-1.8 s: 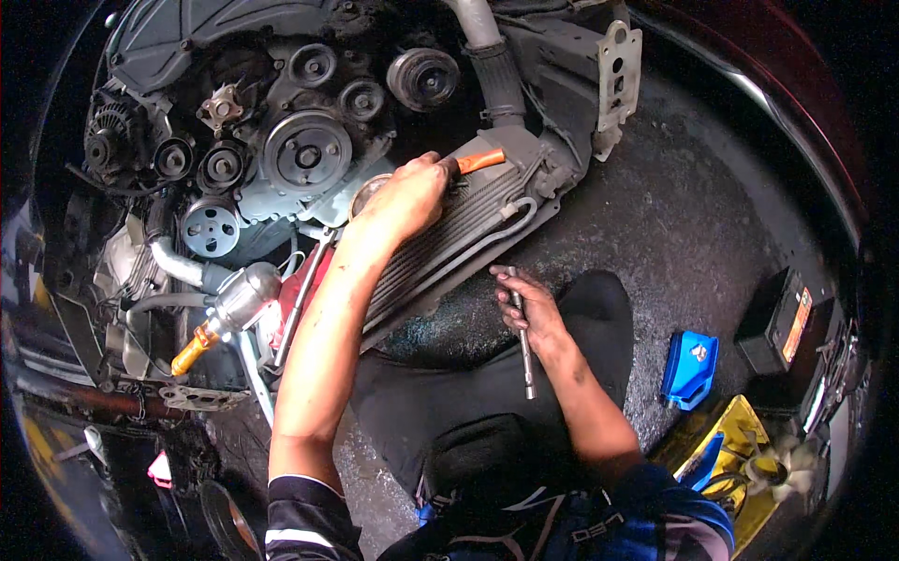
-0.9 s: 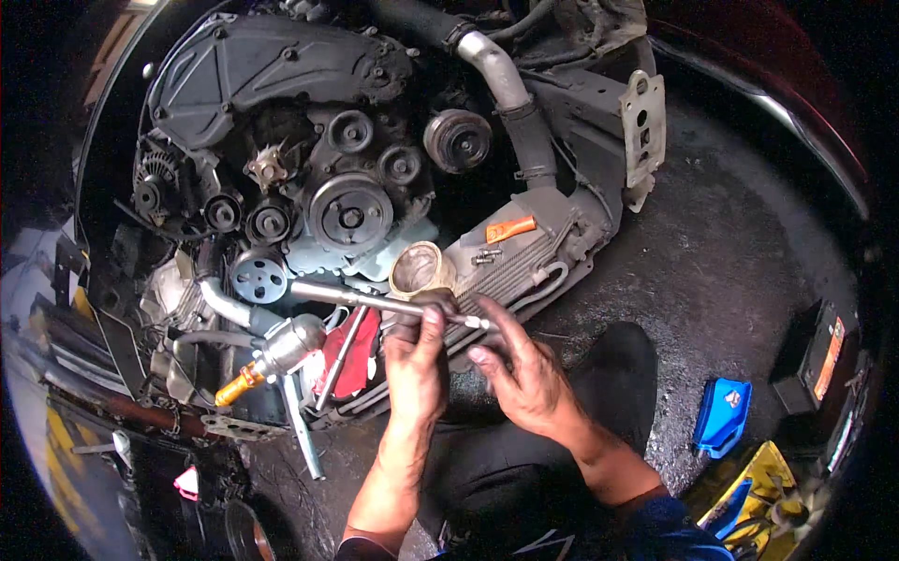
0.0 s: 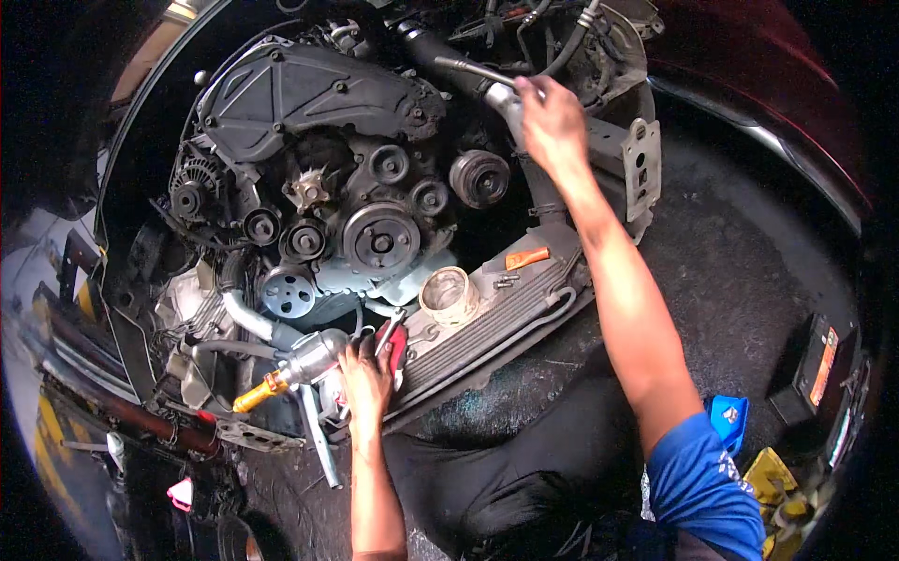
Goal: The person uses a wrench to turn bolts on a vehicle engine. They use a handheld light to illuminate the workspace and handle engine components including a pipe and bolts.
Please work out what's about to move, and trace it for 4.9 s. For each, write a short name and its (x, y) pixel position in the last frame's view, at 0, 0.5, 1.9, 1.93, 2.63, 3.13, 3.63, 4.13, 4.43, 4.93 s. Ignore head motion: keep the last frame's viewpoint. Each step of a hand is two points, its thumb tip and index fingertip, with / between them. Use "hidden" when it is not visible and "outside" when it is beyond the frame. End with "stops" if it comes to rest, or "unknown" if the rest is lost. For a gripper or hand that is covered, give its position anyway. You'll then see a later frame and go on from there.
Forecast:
steel socket extension bar: (489, 74) (462, 86) (467, 85) (466, 85) (488, 74) (483, 72) (486, 78) (474, 80) stops
work light with yellow handle: (299, 367) (320, 351) (349, 345) (347, 343) (270, 291) (110, 288) (169, 280) (208, 294) (224, 292) (245, 300)
left hand: (382, 348)/(365, 340) (385, 347)/(370, 339) (342, 342)/(338, 337) (340, 342)/(334, 337) (229, 339)/(225, 315) (117, 352)/(106, 343) (163, 339)/(150, 325) (181, 338)/(175, 321) (193, 325)/(191, 304) (215, 325)/(212, 313)
right hand: (520, 81)/(524, 93) (469, 78)/(477, 91) (474, 90)/(491, 84) (472, 91)/(490, 85) (495, 75)/(512, 75) (504, 77)/(498, 74) (498, 83)/(507, 71) (486, 85)/(501, 82) (486, 76)/(505, 72) (479, 78)/(504, 73)

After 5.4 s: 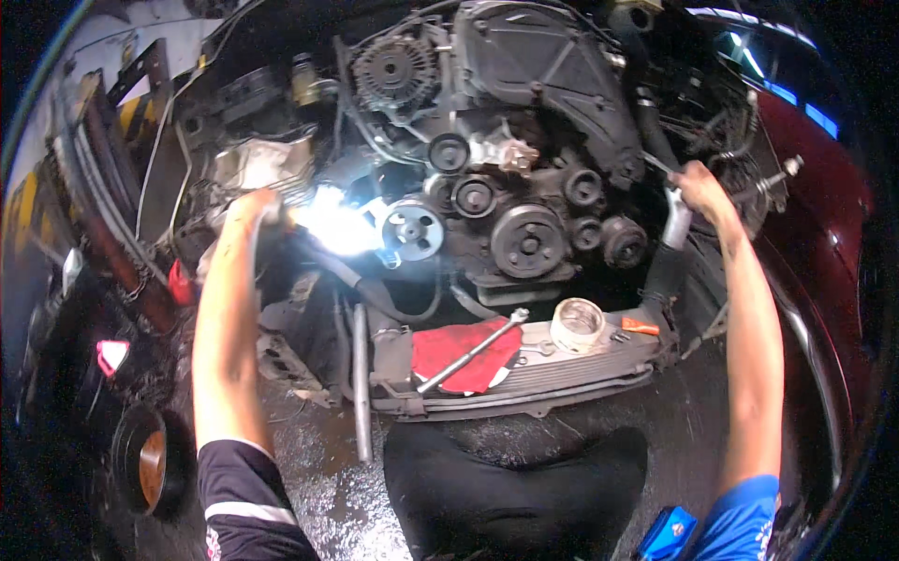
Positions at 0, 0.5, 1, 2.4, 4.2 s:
left hand: (274, 221)/(267, 218) (289, 191)/(292, 193) (505, 298)/(507, 267) (501, 473)/(501, 463) (486, 475)/(485, 467)
right hand: (671, 174)/(683, 187) (676, 169)/(685, 177) (666, 169)/(661, 184) (677, 174)/(669, 186) (691, 177)/(689, 162)

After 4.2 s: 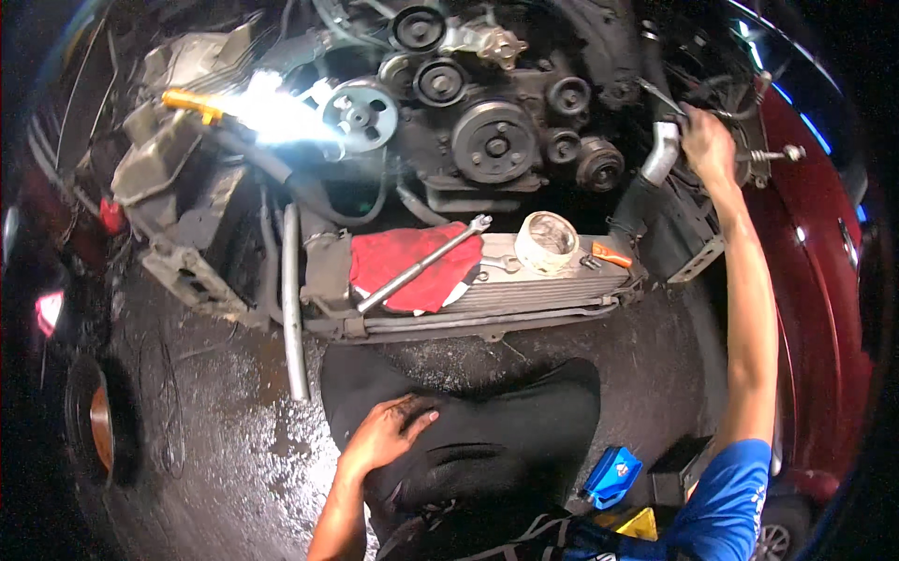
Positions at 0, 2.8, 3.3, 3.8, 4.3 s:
steel socket extension bar: (670, 102) (661, 111) (650, 118) (635, 129) (639, 127)
left hand: (432, 415)/(429, 404) (659, 124)/(643, 137) (643, 111)/(646, 128) (647, 126)/(628, 142) (652, 157)/(642, 165)
right hand: (686, 120)/(685, 105) (672, 121)/(662, 127) (678, 136)/(667, 139) (670, 165)/(658, 169) (678, 142)/(684, 151)

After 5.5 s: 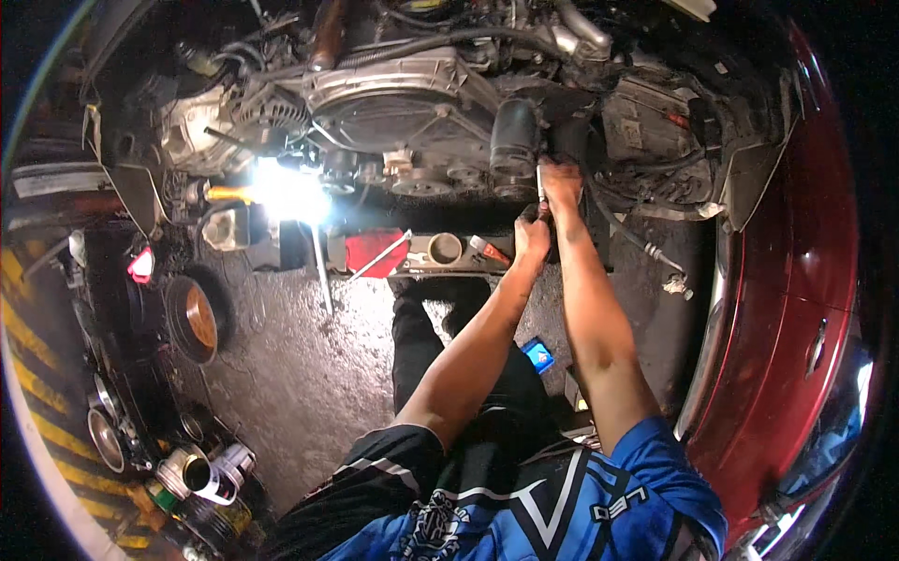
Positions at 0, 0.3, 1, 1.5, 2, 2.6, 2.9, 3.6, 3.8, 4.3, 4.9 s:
steel socket extension bar: (541, 194) (515, 251) (427, 317) (456, 260) (488, 204) (524, 174) (522, 179) (529, 201) (527, 200) (517, 196) (529, 211)
left hand: (539, 200)/(543, 210) (507, 269)/(499, 270) (425, 325)/(421, 330) (459, 257)/(463, 257) (497, 220)/(494, 220) (482, 256)/(484, 250) (483, 233)/(483, 231) (518, 174)/(528, 169) (517, 174)/(523, 172) (519, 160)/(528, 162) (524, 166)/(532, 170)
right hand: (536, 160)/(540, 177) (536, 234)/(528, 235) (486, 247)/(492, 246) (485, 278)/(471, 284) (517, 248)/(507, 262) (538, 211)/(522, 217) (535, 208)/(519, 212) (531, 224)/(518, 229) (529, 222)/(522, 225) (520, 214)/(520, 213) (537, 220)/(523, 226)

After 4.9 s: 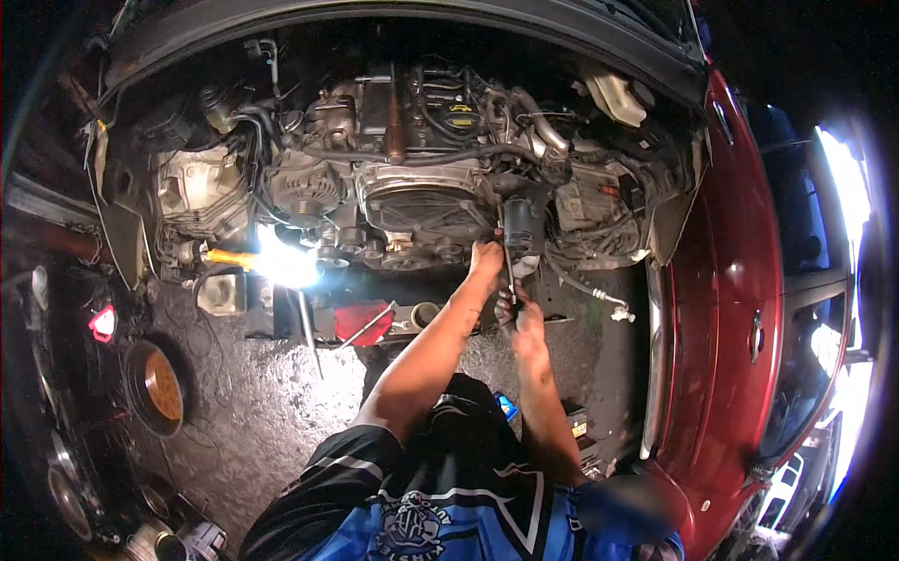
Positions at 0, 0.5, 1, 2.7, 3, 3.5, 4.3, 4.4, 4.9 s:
steel socket extension bar: (510, 276) (515, 278) (512, 270) (510, 273) (515, 301) (510, 350) (527, 371) (528, 371) (515, 366)
left hand: (503, 242)/(509, 245) (503, 247)/(505, 249) (500, 247)/(503, 250) (501, 205)/(518, 219) (511, 252)/(505, 256) (425, 333)/(429, 339) (466, 320)/(461, 330) (468, 320)/(463, 331) (480, 313)/(471, 301)
right hand: (518, 282)/(509, 287) (516, 285)/(514, 285) (518, 283)/(513, 281) (507, 282)/(512, 283) (511, 319)/(514, 318) (520, 371)/(521, 367) (541, 390)/(542, 384) (538, 389)/(539, 384) (530, 382)/(529, 379)

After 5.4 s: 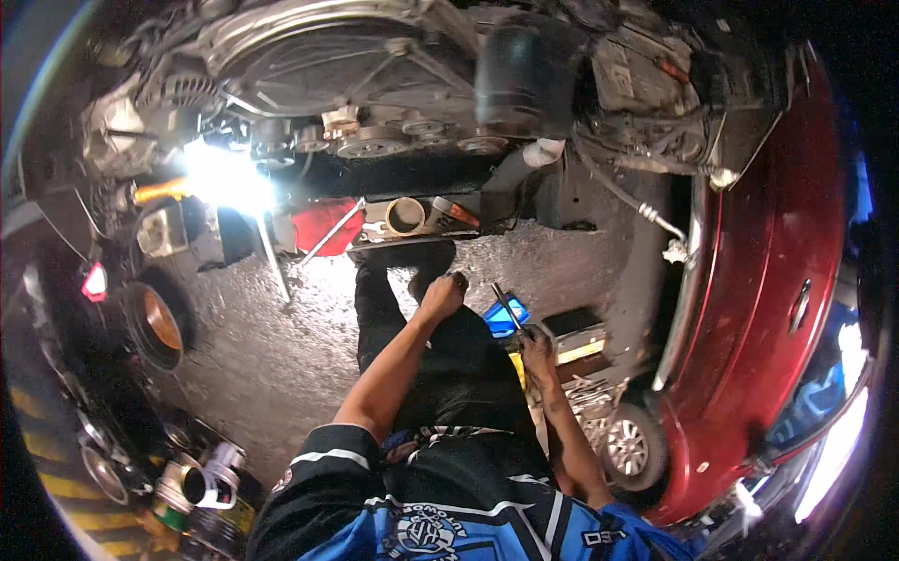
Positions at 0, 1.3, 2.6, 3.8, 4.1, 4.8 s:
steel socket extension bar: (511, 313) (466, 311) (486, 335) (501, 284) (504, 278) (464, 339)
left hand: (464, 283)/(461, 284) (414, 255)/(410, 251) (416, 163)/(412, 160) (457, 225)/(457, 221) (469, 237)/(473, 230) (429, 393)/(423, 372)
right hand: (518, 331)/(521, 328) (458, 323)/(461, 321) (484, 358)/(487, 359) (504, 300)/(509, 298) (507, 291)/(510, 289) (469, 370)/(467, 360)

